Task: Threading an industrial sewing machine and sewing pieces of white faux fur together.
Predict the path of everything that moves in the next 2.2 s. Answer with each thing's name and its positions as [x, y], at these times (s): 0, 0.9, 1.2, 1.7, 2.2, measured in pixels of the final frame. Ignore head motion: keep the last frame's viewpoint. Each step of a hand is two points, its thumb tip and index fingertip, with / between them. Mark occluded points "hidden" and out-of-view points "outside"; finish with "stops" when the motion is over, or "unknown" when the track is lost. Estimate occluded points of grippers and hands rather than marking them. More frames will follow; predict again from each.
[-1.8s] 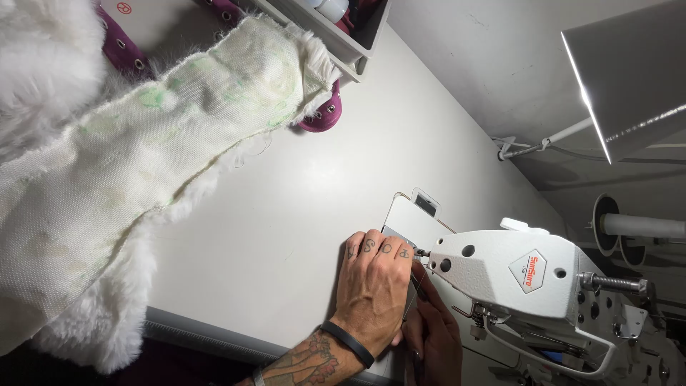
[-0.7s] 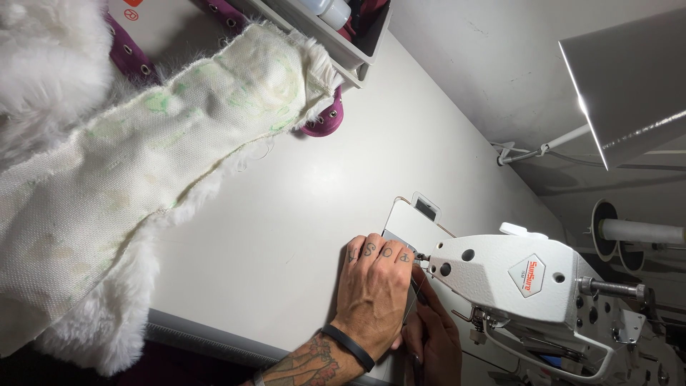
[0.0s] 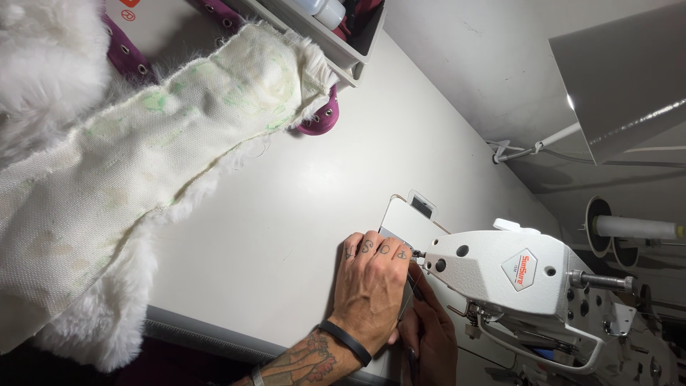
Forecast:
white sewing thread: [413, 261] [441, 301] [456, 315] [452, 317] [448, 306]
right hand: [418, 301]/[407, 267] [454, 323]/[441, 312] [472, 351]/[477, 328] [480, 369]/[477, 341] [478, 351]/[454, 334]

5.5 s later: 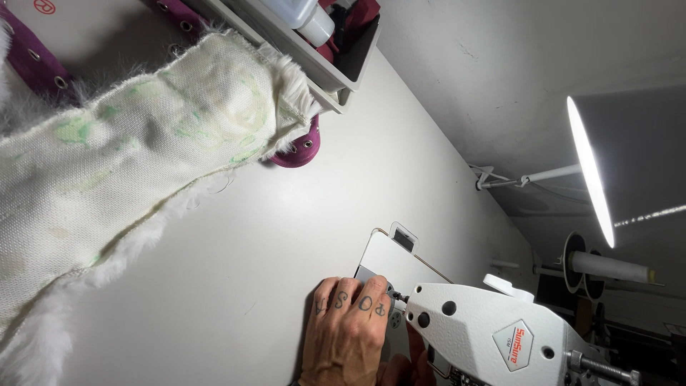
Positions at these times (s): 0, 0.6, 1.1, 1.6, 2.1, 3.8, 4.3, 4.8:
white sewing thread: hidden hidden hidden outside outside hidden hidden [375, 382]

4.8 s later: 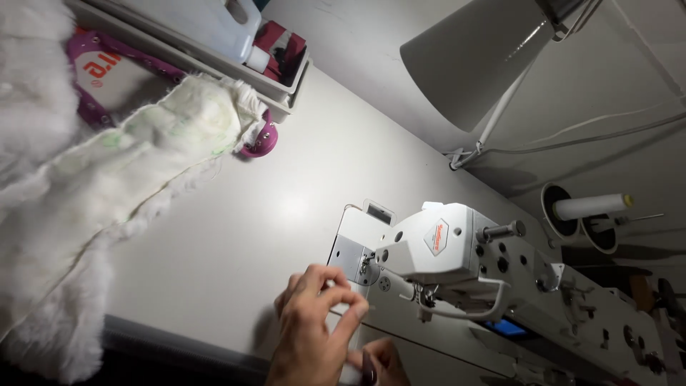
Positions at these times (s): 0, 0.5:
white sewing thread: [364, 326] [348, 265]
left hand: [365, 307]/[358, 318] [336, 263]/[341, 269]
right hand: [351, 358]/[376, 380] [375, 307]/[368, 273]

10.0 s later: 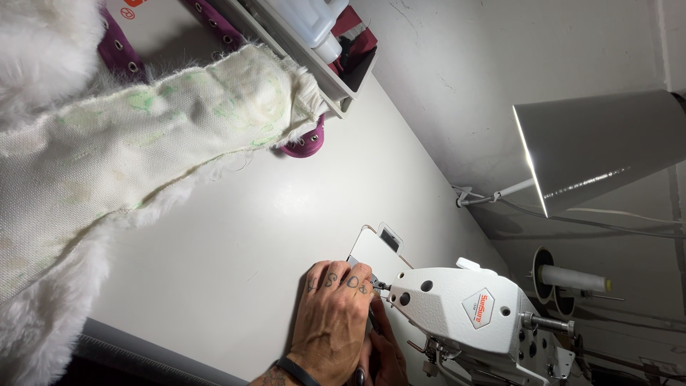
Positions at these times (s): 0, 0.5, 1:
right hand: [374, 337]/[369, 301] [379, 336]/[371, 302] [400, 347]/[407, 321]

